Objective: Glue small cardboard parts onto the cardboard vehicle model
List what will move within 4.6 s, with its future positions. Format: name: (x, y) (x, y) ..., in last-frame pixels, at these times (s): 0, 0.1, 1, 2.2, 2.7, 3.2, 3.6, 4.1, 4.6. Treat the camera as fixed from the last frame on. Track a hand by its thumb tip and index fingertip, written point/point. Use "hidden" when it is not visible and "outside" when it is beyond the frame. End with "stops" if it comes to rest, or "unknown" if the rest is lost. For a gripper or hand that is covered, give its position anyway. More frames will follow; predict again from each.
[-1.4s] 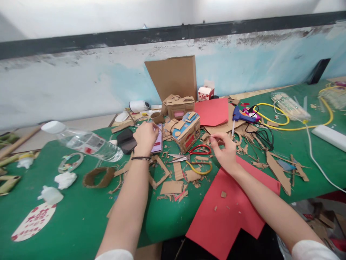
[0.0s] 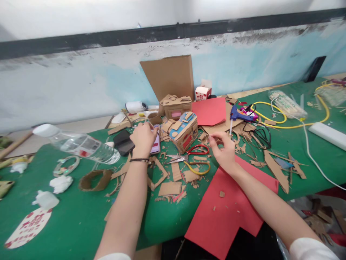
small square cardboard piece: (209, 135) (209, 135) (209, 135) (209, 136) (209, 136) (209, 134) (209, 135) (200, 146) (198, 149)
left hand: (158, 128)/(152, 129) (158, 128)/(152, 130) (155, 128)/(151, 130) (153, 129)/(146, 120) (149, 127)/(144, 119) (148, 124)/(146, 124) (144, 134)/(153, 137) (195, 153)/(192, 148) (195, 153)/(194, 150)
right hand: (210, 138)/(208, 137) (210, 138)/(208, 137) (210, 138)/(209, 136) (209, 138)/(209, 136) (210, 139)/(209, 136) (210, 138)/(209, 135) (210, 138)/(209, 136) (203, 146)/(201, 145) (202, 150)/(200, 148)

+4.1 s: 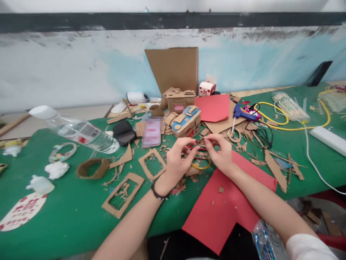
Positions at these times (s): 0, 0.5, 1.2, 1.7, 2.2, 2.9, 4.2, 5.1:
blue hot glue gun: (241, 112) (241, 112) (241, 112) (241, 112) (241, 112) (241, 112) (241, 112) (242, 101)
small square cardboard piece: (203, 140) (201, 143) (202, 146) (203, 147) (202, 146) (203, 144) (195, 141) (194, 140)
left hand: (198, 147)/(195, 142) (198, 146)/(197, 144) (196, 153)/(201, 149) (195, 153)/(201, 150) (194, 152)/(200, 149) (200, 152)/(199, 146) (196, 142)/(194, 140) (195, 142)/(193, 139)
right hand: (206, 140)/(204, 140) (205, 144)/(203, 143) (206, 148)/(201, 148) (206, 148)/(199, 150) (205, 148)/(197, 149) (206, 146)/(202, 144) (225, 123)/(223, 123) (249, 110)/(246, 101)

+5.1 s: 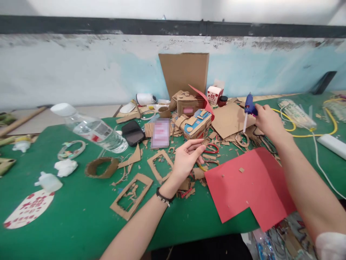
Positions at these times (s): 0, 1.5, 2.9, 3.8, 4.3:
blue hot glue gun: (250, 106) (223, 143) (220, 145) (221, 144) (223, 143)
small square cardboard piece: (206, 142) (197, 134) stops
left hand: (208, 145)/(204, 142) (198, 136)/(193, 133) (201, 138)/(196, 136) stops
right hand: (257, 115)/(254, 107) (216, 147)/(218, 145) (214, 148)/(218, 147) (215, 147)/(219, 147) (217, 149)/(219, 144)

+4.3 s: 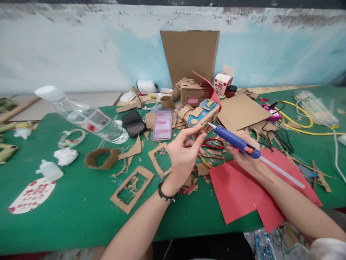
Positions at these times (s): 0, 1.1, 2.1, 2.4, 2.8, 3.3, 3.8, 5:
blue hot glue gun: (234, 140) (241, 144) (241, 144) (240, 144) (241, 144) (245, 142) (241, 145) (260, 117)
left hand: (207, 135)/(201, 128) (202, 140)/(209, 131) (202, 139)/(208, 130) (202, 137)/(206, 129) (202, 138)/(203, 129) (211, 137)/(204, 133) (210, 136)/(203, 133) (208, 136)/(201, 133)
right hand: (225, 145)/(227, 139) (229, 149)/(235, 148) (229, 150)/(237, 150) (229, 150)/(238, 151) (230, 149)/(233, 146) (233, 147)/(236, 139) (232, 148)/(234, 142) (262, 139)/(260, 130)

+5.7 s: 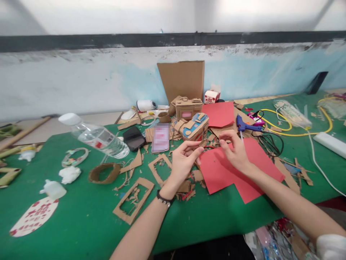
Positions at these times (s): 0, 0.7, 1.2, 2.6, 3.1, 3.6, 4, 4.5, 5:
small square cardboard piece: (203, 144) (213, 149) (214, 150) (210, 150) (207, 147) (211, 147) (212, 149) (213, 150) (210, 149)
left hand: (205, 148)/(200, 145) (211, 154)/(208, 149) (211, 157)/(211, 150) (208, 151)/(207, 148) (206, 148)/(204, 146) (209, 152)/(208, 146) (212, 154)/(211, 148) (212, 155)/(212, 149) (211, 153)/(209, 147)
right hand: (220, 141)/(219, 139) (216, 149)/(217, 148) (217, 151)/(216, 151) (217, 150)/(216, 148) (226, 143)/(221, 142) (216, 149)/(214, 147) (218, 150)/(214, 149) (218, 152)/(214, 149) (211, 156)/(212, 146)

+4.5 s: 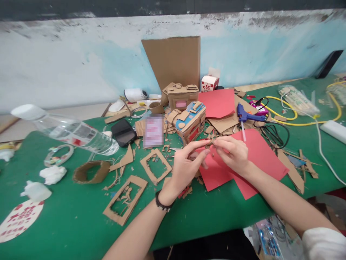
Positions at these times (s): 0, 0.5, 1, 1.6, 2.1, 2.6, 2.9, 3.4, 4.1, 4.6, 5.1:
small square cardboard piece: (210, 144) (207, 143) (220, 137) (221, 136) (219, 137) (218, 138) (218, 138) (217, 138) (217, 138) (214, 141) (208, 147)
left hand: (209, 151)/(209, 142) (208, 147)/(206, 141) (193, 139)/(193, 131) (192, 142)/(196, 129) (187, 142)/(194, 130) (188, 143)/(195, 126) (189, 142)/(194, 127) (185, 138)/(185, 132) (185, 138)/(185, 130) (195, 137)/(198, 144) (204, 143)/(208, 149)
right hand: (217, 146)/(212, 144) (208, 150)/(209, 139) (217, 141)/(223, 133) (219, 142)/(224, 132) (216, 143)/(221, 134) (216, 143)/(220, 134) (216, 144)/(220, 134) (215, 144)/(219, 134) (215, 144)/(220, 135) (212, 146)/(215, 137) (208, 152)/(209, 144)

